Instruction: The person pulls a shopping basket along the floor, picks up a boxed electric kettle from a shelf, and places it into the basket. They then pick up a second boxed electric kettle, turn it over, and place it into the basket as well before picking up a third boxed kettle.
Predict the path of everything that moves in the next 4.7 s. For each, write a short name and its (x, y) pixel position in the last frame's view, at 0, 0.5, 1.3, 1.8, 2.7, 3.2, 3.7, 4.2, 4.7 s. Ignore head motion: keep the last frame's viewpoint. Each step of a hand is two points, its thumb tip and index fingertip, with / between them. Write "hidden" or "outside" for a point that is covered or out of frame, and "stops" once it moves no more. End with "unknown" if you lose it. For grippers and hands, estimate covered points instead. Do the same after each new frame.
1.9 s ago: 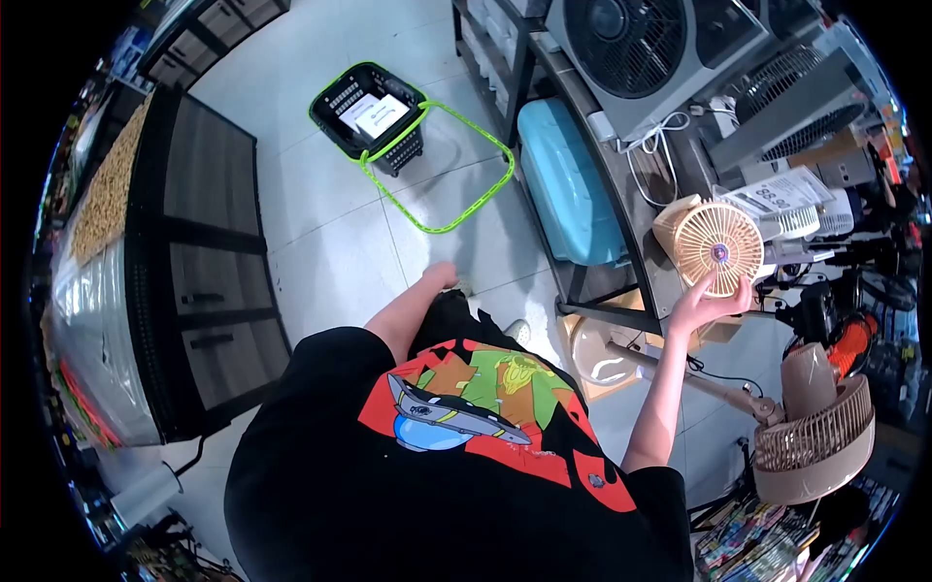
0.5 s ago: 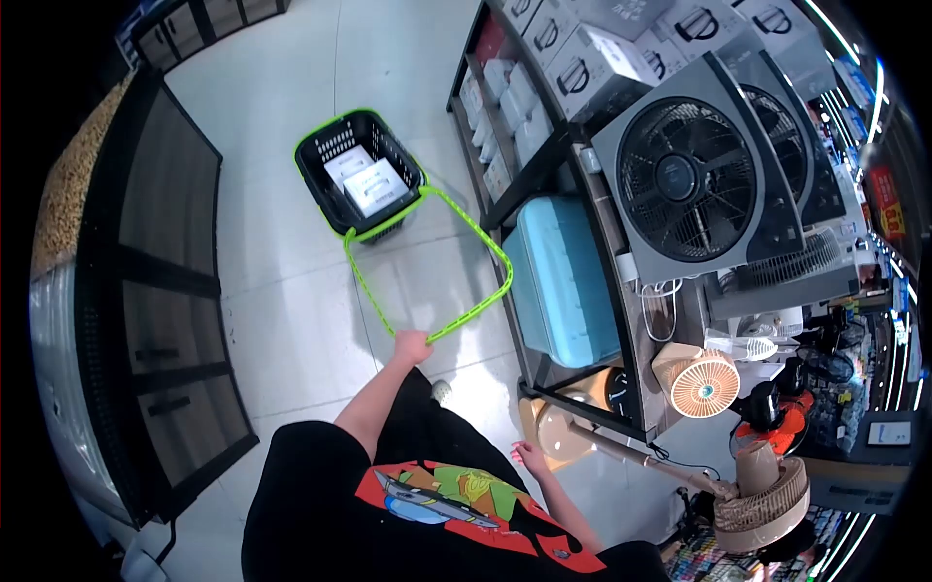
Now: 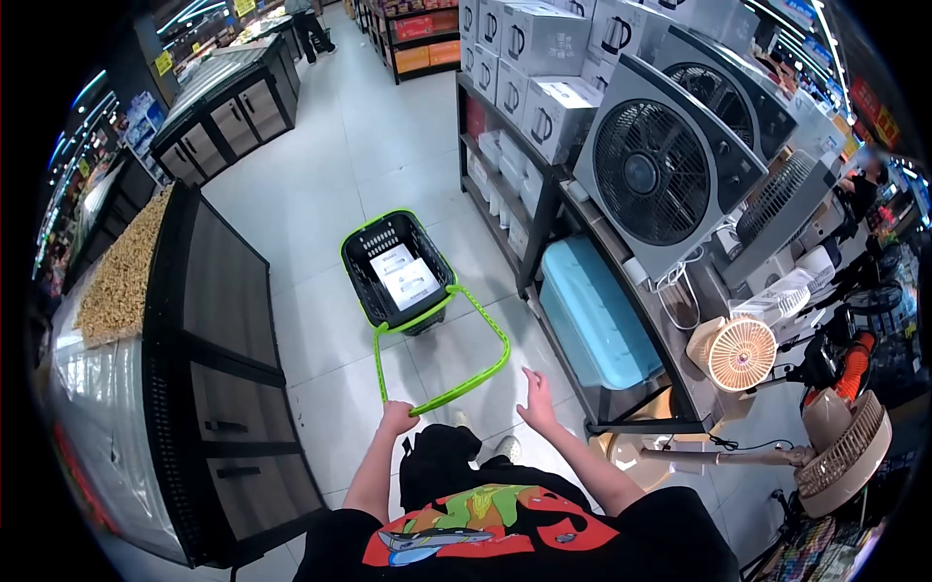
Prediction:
black shopping basket with green handle: (398, 271) (361, 263) (337, 213) (359, 146) (389, 113) (405, 136) (409, 155) (408, 117) (413, 145)
white box with steel kettle picture: (393, 263) (393, 263) (393, 263) (393, 263) (393, 263) (393, 263) (410, 217) (399, 182) (393, 102)
left hand: (417, 418)/(410, 417) (357, 434)/(352, 432) (265, 328)/(268, 328) (339, 224)/(337, 226) (407, 165)/(411, 171) (396, 172)/(394, 174) (410, 198)/(408, 199) (400, 158)/(396, 162) (392, 87)/(389, 92)
right hand: (522, 405)/(527, 372) (419, 419)/(436, 413) (314, 332)/(328, 343) (398, 191)/(409, 201) (449, 151)/(448, 158) (439, 140)/(433, 148) (425, 126)/(423, 136) (426, 130)/(428, 136) (466, 199)/(481, 198)

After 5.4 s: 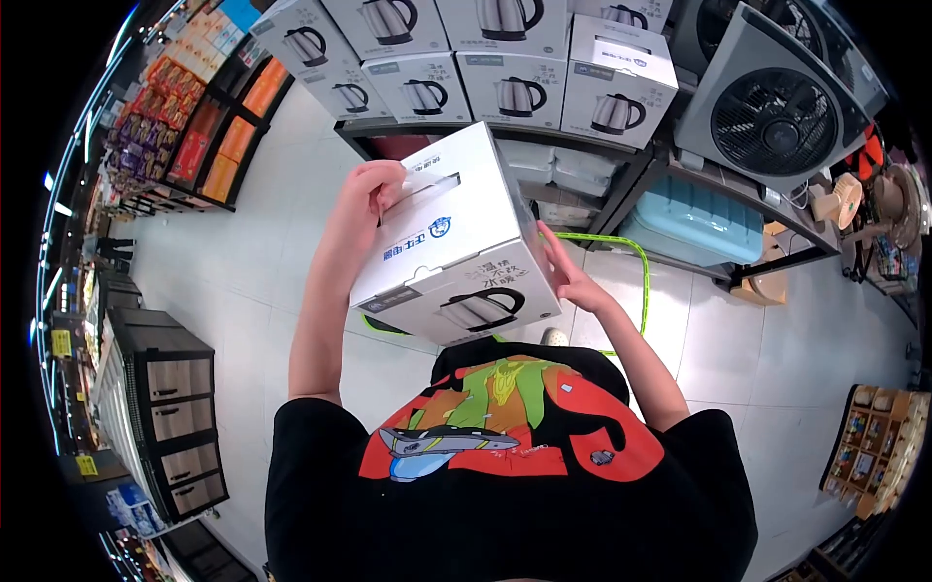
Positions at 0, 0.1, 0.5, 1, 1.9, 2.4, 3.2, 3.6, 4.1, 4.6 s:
black shopping basket with green handle: (390, 323) (390, 323) (390, 323) (390, 323) (390, 323) (390, 323) (390, 323) (390, 323) (467, 250) (464, 242)
white box with steel kettle picture: (454, 240) (467, 240) (516, 242) (511, 263) (646, 59) (655, 9) (646, 7) (642, 15) stops
left hand: (398, 166)/(385, 191) (410, 156)/(390, 181) (476, 132)/(472, 142) (519, 153)/(524, 173) outside outside (635, 155)/(637, 151) (434, 418)/(432, 418) (461, 426)/(464, 424) (464, 435)/(468, 431)
right hand: (559, 295)/(546, 223) (580, 300)/(556, 225) (608, 270)/(586, 255) (601, 278)/(567, 276) (673, 170)/(702, 138) (684, 84)/(710, 62) (671, 89)/(704, 78) (616, 287)/(629, 270) (634, 314)/(644, 310) (629, 316)/(633, 318)

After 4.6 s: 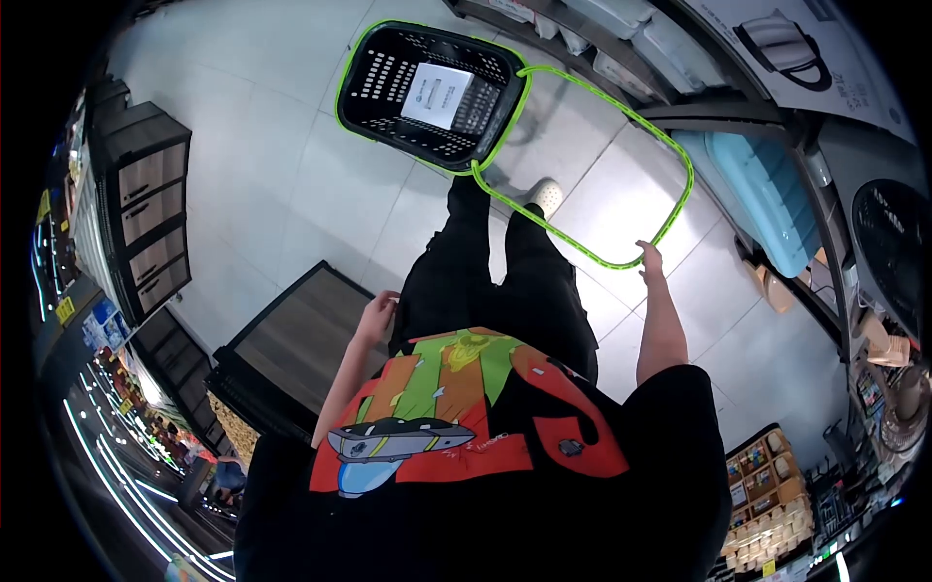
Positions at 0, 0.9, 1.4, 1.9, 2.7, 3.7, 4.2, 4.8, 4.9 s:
black shopping basket with green handle: (433, 97) (279, 178) (296, 266) (245, 402) (193, 367) (171, 84) (189, 48) (210, 21) (216, 11)
left hand: (391, 302)/(398, 297) (533, 252)/(514, 250) (454, 284)/(448, 273) (416, 349)/(413, 338) (371, 332)/(369, 325) (302, 189)/(305, 185) (199, 166)/(194, 156) (166, 137)/(167, 130) (164, 128)/(166, 120)
right hand: (635, 241)/(637, 242) (507, 224)/(523, 209) (476, 190)/(506, 194) (469, 332)/(484, 338) (416, 317)/(426, 323) (339, 133)/(357, 138) (209, 175)/(227, 170) (183, 151)/(199, 148) (184, 141)/(200, 138)

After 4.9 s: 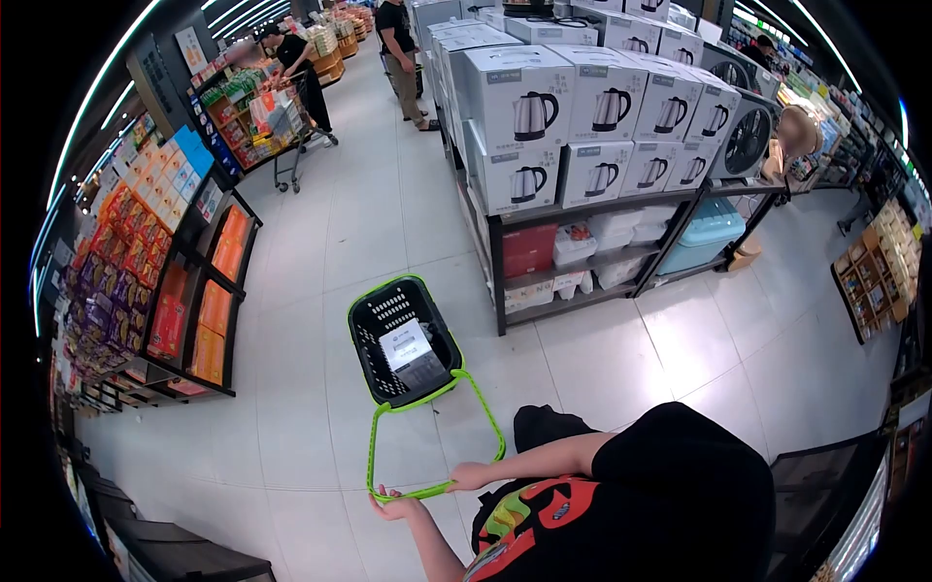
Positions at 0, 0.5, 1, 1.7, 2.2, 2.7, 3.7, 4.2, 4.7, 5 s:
black shopping basket with green handle: (405, 342) (380, 287) (366, 252) (333, 217) (352, 194) (360, 165) (354, 125) (353, 125) (353, 130) (366, 175)
white box with steel kettle picture: hidden hidden (445, 50) (445, 50) (445, 50) (445, 50) (445, 50) (450, 48) (427, 39) (390, 36)
left hand: (377, 500)/(369, 493) (347, 436)/(341, 433) (332, 383)/(325, 379) (296, 311)/(291, 303) (320, 295)/(316, 292) (322, 225)/(320, 225) (383, 160)/(383, 163) (391, 157)/(391, 161) (393, 165)/(395, 171) (396, 93)/(408, 98)
right hand: (447, 493)/(461, 486) (410, 436)/(425, 433) (376, 371)/(398, 377) (321, 303)/(338, 309) (343, 273)/(358, 278) (352, 191)/(356, 196) (408, 19)/(416, 16) (450, 23)/(461, 24) (431, 14)/(434, 15) outside/(399, 0)

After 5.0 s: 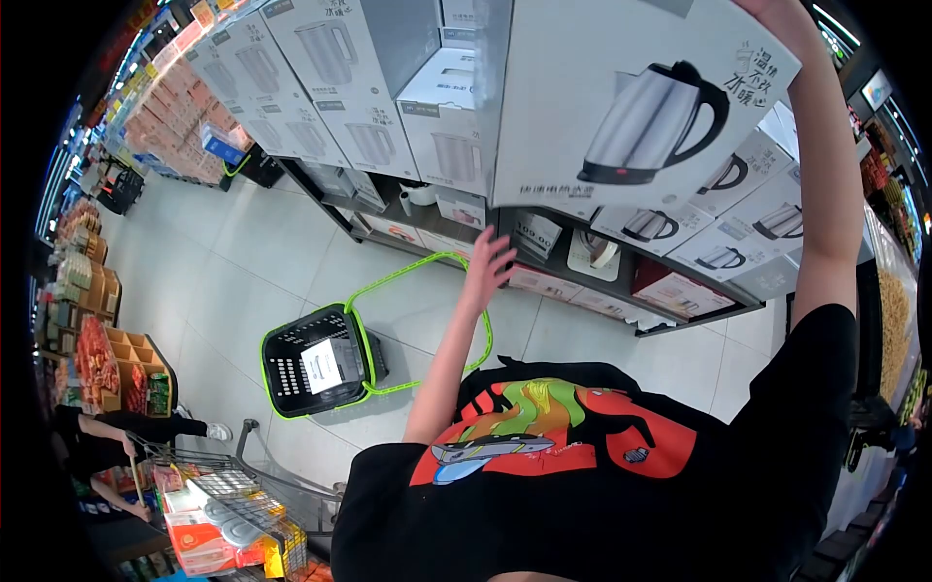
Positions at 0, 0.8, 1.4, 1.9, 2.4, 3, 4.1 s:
white box with steel kettle picture: (633, 102) (513, 226) (464, 197) (472, 221) (385, 211) (326, 266) (268, 323)
left hand: (485, 244)/(496, 231) (436, 291)/(476, 267) (482, 285)/(478, 264) (379, 280)/(414, 264) (311, 280)/(315, 273) (311, 264)/(306, 265) (296, 348)/(297, 355)
right hand: outside (493, 107)/(496, 120) (445, 75)/(442, 81) (444, 113)/(456, 126) (375, 182)/(390, 176) (312, 253)/(314, 246) (267, 322)/(264, 315)

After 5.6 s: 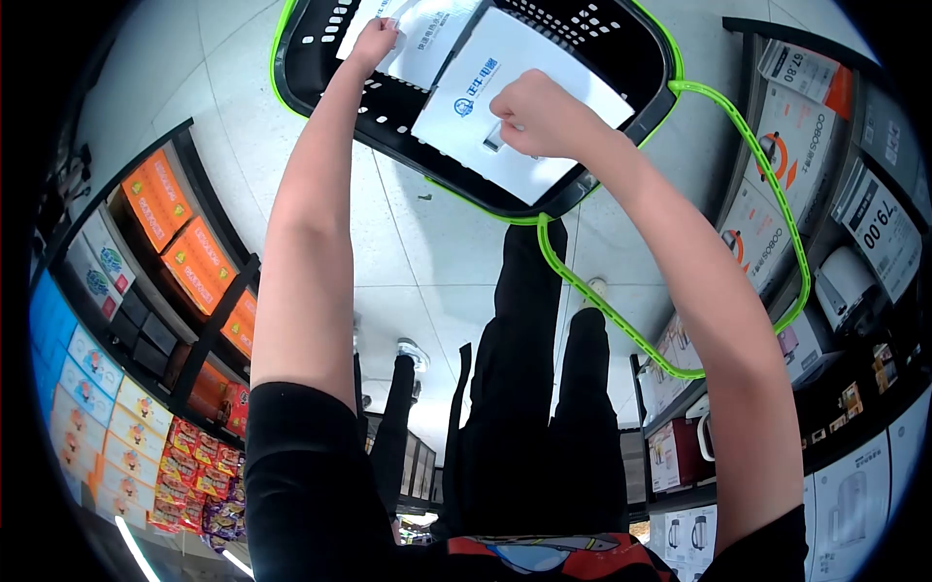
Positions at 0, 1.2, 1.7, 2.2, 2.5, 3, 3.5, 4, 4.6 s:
black shopping basket with green handle: (473, 87) (541, 104) (565, 73) (615, 11) (678, 11) (660, 1) stops
white box with steel kettle picture: (412, 32) outside stops
white box with steel kettle picture: (521, 109) (672, 67) stops
left hand: (396, 32)/(396, 28) (468, 182)/(439, 159) (483, 129)/(459, 107) (542, 19)/outside (579, 155)/(541, 114) (569, 360)/(570, 336) (562, 399)/(570, 365) (494, 302)/(498, 276) (645, 275)/(641, 240)
right hand: (524, 127)/(529, 124) (722, 322)/(730, 318) (716, 344)/(723, 343) (736, 328)/(739, 333) (730, 369)/(748, 352) (659, 443)/(659, 431) outside unknown

